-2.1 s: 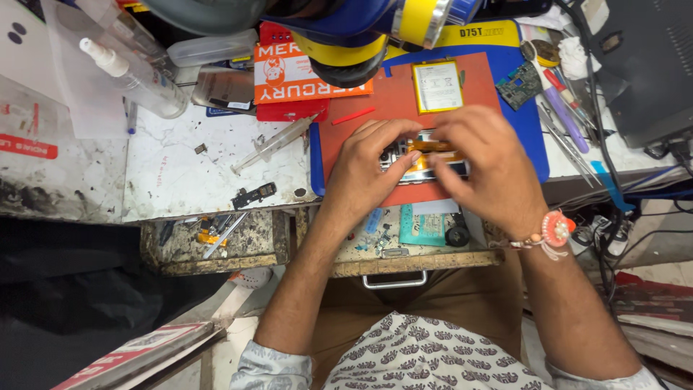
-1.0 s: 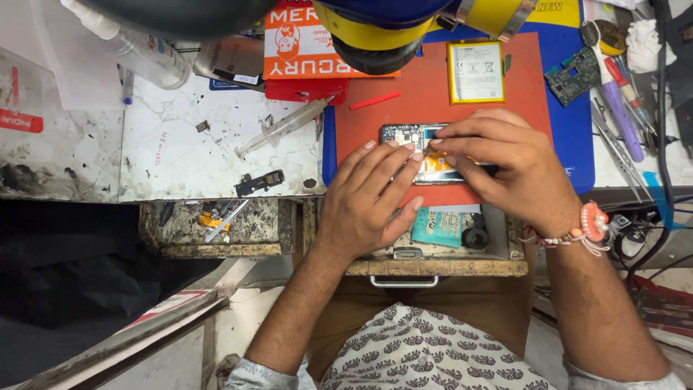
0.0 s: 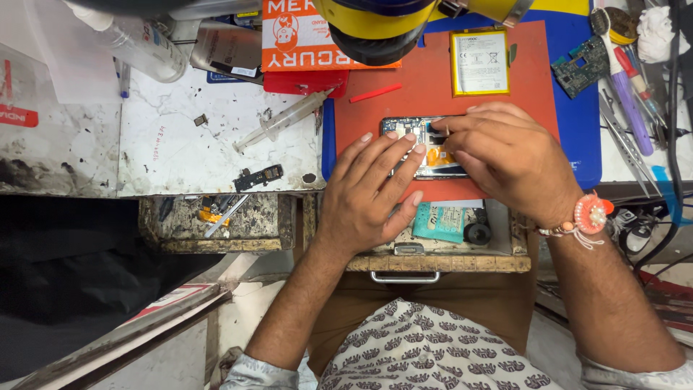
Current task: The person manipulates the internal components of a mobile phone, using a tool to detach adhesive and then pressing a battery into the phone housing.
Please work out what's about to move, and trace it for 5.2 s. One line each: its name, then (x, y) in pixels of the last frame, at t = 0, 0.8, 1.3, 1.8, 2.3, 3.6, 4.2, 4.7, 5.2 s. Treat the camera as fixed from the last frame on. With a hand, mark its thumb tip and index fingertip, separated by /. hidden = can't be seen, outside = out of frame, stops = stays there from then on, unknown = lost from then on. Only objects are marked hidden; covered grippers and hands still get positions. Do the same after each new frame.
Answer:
orange flex cable: (439, 155) (437, 151) (437, 152) (437, 154) (439, 152) (441, 155) (437, 151) (448, 141) (462, 141)
left hand: (417, 191)/(419, 147) (420, 193)/(419, 150) (425, 198)/(420, 155) (428, 202)/(421, 154) (424, 202)/(420, 158) (411, 191)/(419, 156) (413, 197)/(421, 159) (412, 194)/(423, 153) (391, 180)/(401, 151)
right hand: (456, 154)/(454, 146) (453, 155)/(437, 146) (452, 162)/(434, 148) (452, 158)/(439, 146) (450, 161)/(446, 150) (454, 159)/(440, 149) (459, 164)/(439, 148) (463, 169)/(431, 150) (450, 182)/(456, 164)

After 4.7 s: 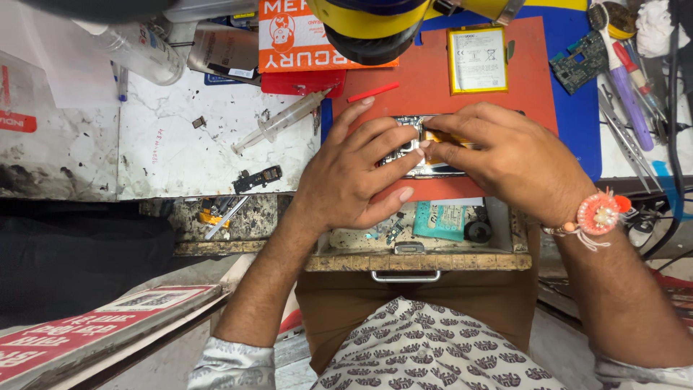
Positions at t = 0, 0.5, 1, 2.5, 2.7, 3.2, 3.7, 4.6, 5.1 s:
orange flex cable: (446, 139) (461, 138) (452, 141) (454, 140) (457, 138) (455, 137) (472, 137) (439, 150) (440, 150)
left hand: (410, 191)/(422, 151) (390, 177)/(400, 149) (399, 181)/(421, 134) (406, 182)/(413, 141) (406, 183)/(413, 142) (406, 185)/(416, 142) stops
right hand: (462, 167)/(430, 148) (449, 179)/(454, 161) (459, 148)/(458, 134) (468, 157)/(428, 133) (464, 156)/(428, 134) (465, 158)/(429, 132) (464, 179)/(445, 149) (460, 154)/(435, 138) (450, 149)/(437, 137)

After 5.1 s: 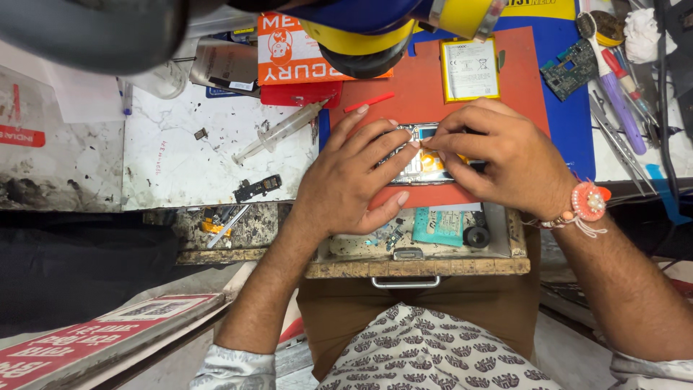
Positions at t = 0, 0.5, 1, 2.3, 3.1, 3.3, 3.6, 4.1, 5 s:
orange flex cable: (434, 159) (434, 160) (432, 160) (444, 154) (465, 156) (467, 155) (463, 142) (461, 144) (459, 153)
left hand: (404, 196)/(411, 148) (407, 195)/(412, 150) (402, 201)/(412, 139) (407, 199)/(414, 148) (408, 198)/(419, 146) (407, 197)/(418, 145) (403, 195)/(418, 145) (396, 191)/(413, 134) (405, 191)/(419, 124)
right hand: (445, 157)/(431, 146) (447, 160)/(431, 148) (442, 179)/(428, 152) (442, 193)/(446, 144) (426, 209)/(435, 152) (422, 209)/(434, 148) (418, 211)/(430, 150) (409, 210)/(426, 152) (435, 207)/(443, 146)

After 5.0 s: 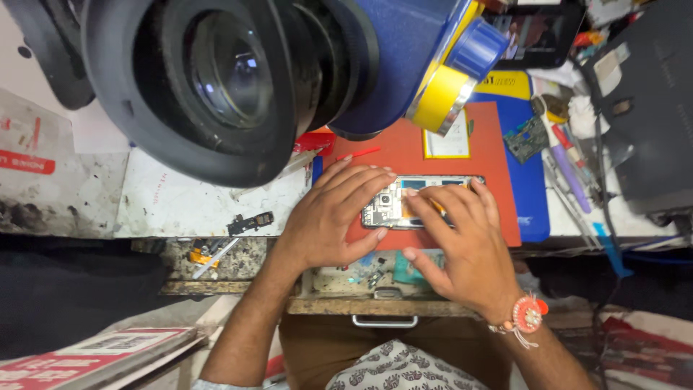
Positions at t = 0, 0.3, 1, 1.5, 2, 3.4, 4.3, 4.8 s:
small blue adhesive film: (414, 185) (414, 185) (414, 185) (414, 185) (414, 185) (414, 185) (409, 185) (458, 165)
right hand: (406, 250)/(413, 197) (445, 225)/(446, 193) (428, 221)/(426, 189) (450, 207)/(443, 185) (459, 196)/(459, 181) (440, 198)/(434, 181) (437, 199)/(429, 183) (471, 168)/(492, 170)

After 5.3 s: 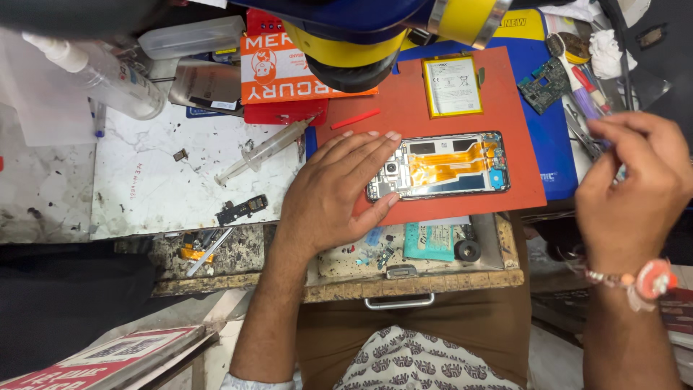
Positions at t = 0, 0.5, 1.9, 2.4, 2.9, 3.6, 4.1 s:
yellow-edged phone battery: (453, 86) (453, 86) (453, 86) (453, 86) (453, 86) (445, 88) (471, 64)
left hand: (395, 197)/(394, 137) (397, 200)/(396, 138) (398, 201)/(391, 126) (399, 200)/(392, 127) (395, 197)/(389, 128) (394, 197)/(388, 126) (381, 189)/(386, 124)
right hand: (612, 161)/(594, 127) (445, 210)/(438, 195) (432, 201)/(422, 193) (505, 183)/(486, 168) (586, 129)/(569, 92) (427, 113)/(440, 60) (490, 94)/(492, 78)

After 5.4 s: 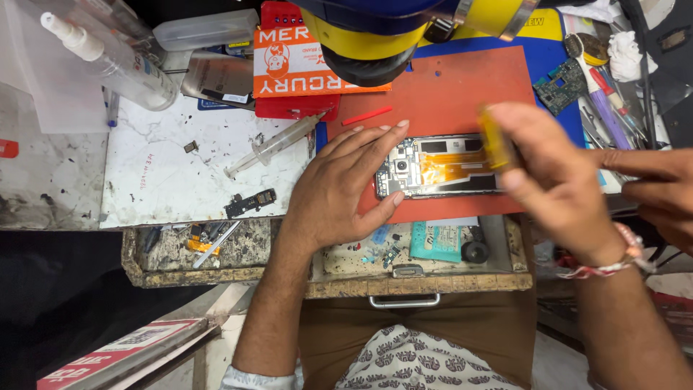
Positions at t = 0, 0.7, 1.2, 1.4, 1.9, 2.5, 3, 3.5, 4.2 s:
yellow-edged phone battery: (496, 141) (566, 115) (452, 165) (452, 164) (459, 162) stops
left hand: (398, 197)/(403, 125) (399, 196)/(403, 126) (400, 197)/(403, 126) (398, 198)/(403, 127) (399, 197)/(402, 127) (399, 199)/(406, 135) (398, 198)/(407, 141) (398, 198)/(407, 141) (395, 198)/(410, 148)
right hand: (500, 174)/(495, 116) (578, 149)/(582, 94) (448, 205)/(440, 152) (450, 202)/(445, 152) (456, 203)/(463, 123) (461, 195)/(466, 169) (487, 190)/(472, 171) (483, 194)/(470, 178) (476, 191)/(461, 175)

